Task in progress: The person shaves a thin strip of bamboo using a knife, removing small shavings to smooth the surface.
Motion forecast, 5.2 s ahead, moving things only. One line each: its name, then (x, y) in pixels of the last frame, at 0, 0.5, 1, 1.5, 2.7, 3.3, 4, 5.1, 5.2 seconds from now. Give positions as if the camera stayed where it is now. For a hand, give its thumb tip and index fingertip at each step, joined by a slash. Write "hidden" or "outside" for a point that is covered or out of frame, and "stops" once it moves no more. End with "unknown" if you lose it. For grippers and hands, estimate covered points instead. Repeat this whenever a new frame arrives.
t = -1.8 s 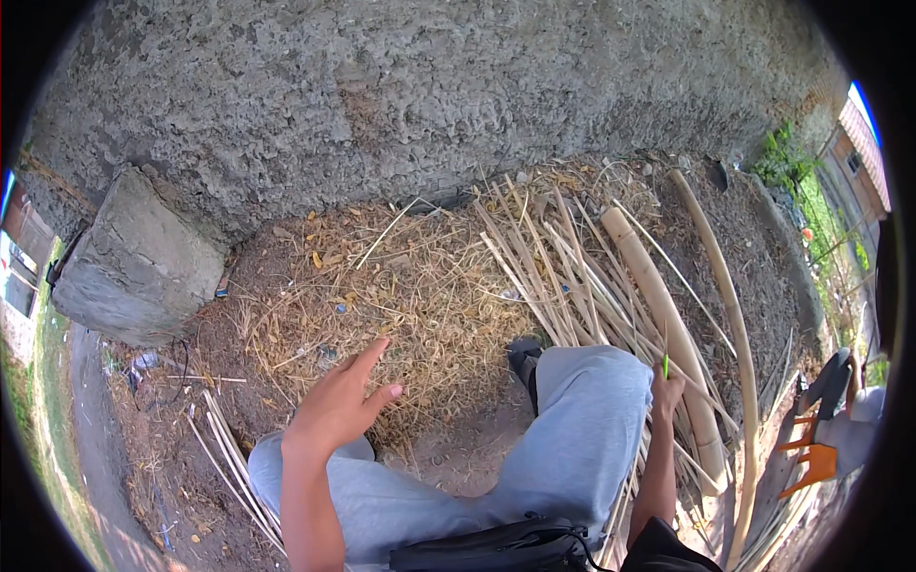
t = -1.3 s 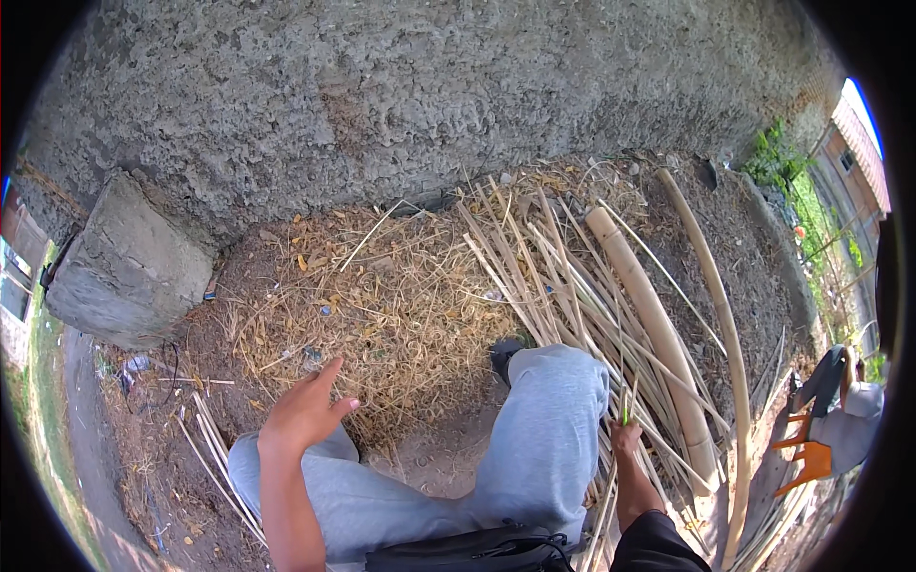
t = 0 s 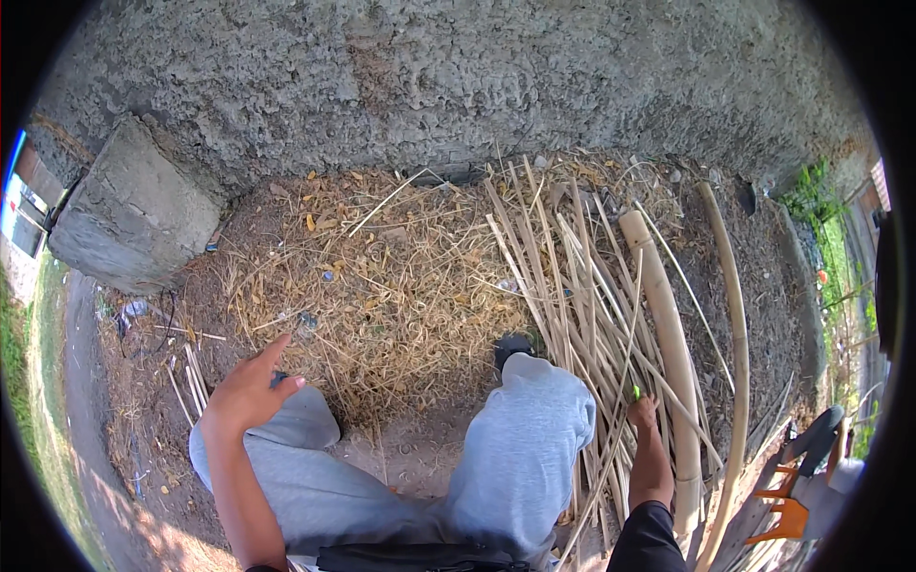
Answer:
green-handled knife: (637, 392) (626, 401) (658, 404) (682, 398) (545, 308) (419, 326) (438, 338) (668, 232) (669, 232)
thin bamboo strip: hidden (579, 330) (609, 285) (614, 299) (591, 316) (514, 264) (492, 260) (485, 251) (486, 251)
left hand: (298, 384)/(281, 336) (287, 383)/(270, 336) (283, 384)/(265, 336) (288, 377)/(272, 330) (322, 331)/(271, 285) (309, 354)/(302, 339) (304, 343)/(295, 329) (267, 332)/(251, 314) (268, 332)/(252, 314)
right hand: (631, 402)/(633, 397) (627, 403)/(629, 410) (653, 404)/(655, 412) (683, 395)/(682, 406) (548, 329)/(560, 320) (461, 317)/(428, 298) (457, 305)/(431, 283) (636, 211)/(623, 203) (635, 211)/(622, 203)

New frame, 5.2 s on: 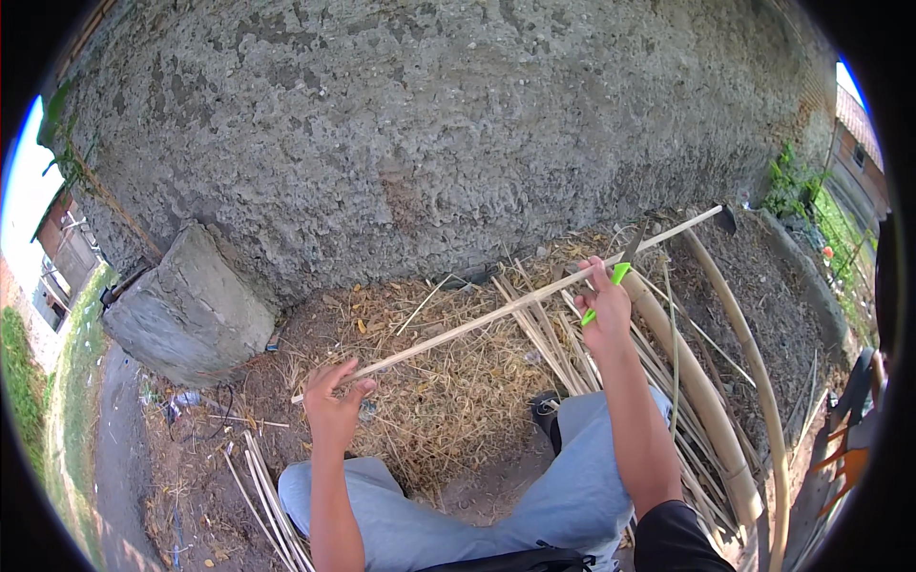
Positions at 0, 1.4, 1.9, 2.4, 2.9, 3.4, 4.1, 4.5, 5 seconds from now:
green-handled knife: (624, 267) (613, 270) (629, 274) (621, 272) (621, 276) (622, 279) (623, 274) (586, 278) (541, 299)
thin bamboo strip: (508, 307) (465, 319) (494, 331) (487, 327) (493, 328) (496, 325) (511, 316) (563, 253) (516, 264)
left hand: (367, 381)/(355, 370) (326, 363)/(316, 361) (379, 390)/(362, 383) (367, 378)/(355, 379) (368, 379)/(358, 385) (375, 379)/(364, 360) (388, 389)/(386, 387) (387, 395)/(382, 388) (384, 388)/(376, 373)
right hand: (596, 262)/(589, 260) (587, 269)/(575, 265) (608, 266)/(590, 265) (603, 266)/(584, 266) (598, 266)/(586, 271) (601, 265)/(589, 274) (590, 264)/(582, 268) (547, 277)/(542, 271) (504, 303)/(499, 297)

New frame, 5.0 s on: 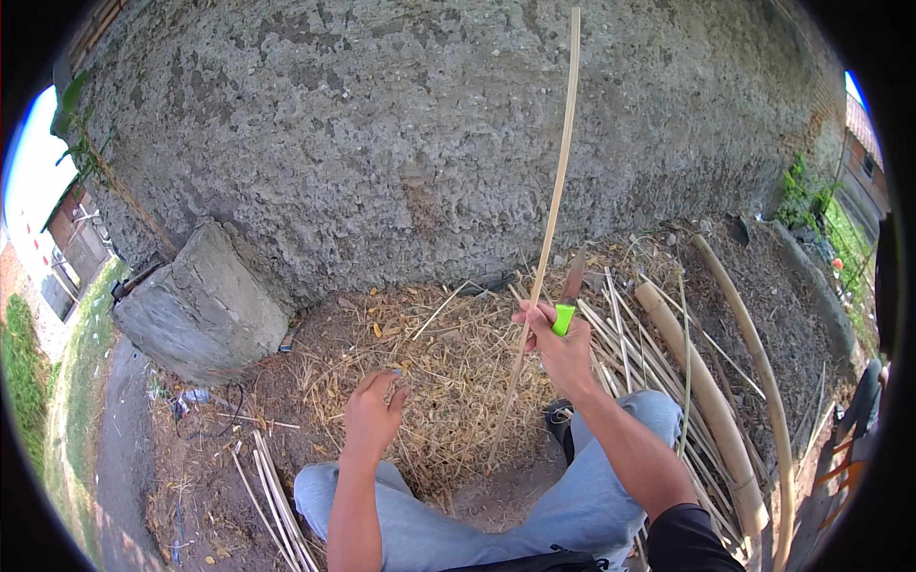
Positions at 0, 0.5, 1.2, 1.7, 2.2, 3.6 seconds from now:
green-handled knife: (565, 307) (578, 307) (497, 340) (429, 437) (450, 424) (479, 399)
thin bamboo strip: (541, 272) (559, 279) (430, 341) (404, 390) (431, 415) (413, 466)
left hand: (405, 392)/(397, 378) (497, 401)/(474, 364) (365, 422)/(362, 419) (379, 484)/(374, 480) (395, 511)/(392, 509) outside
right hand: (529, 310)/(523, 304) (541, 303)/(531, 298) (512, 356)/(510, 337) (446, 445)/(448, 428) (455, 451)/(461, 433) (486, 406)/(492, 394)

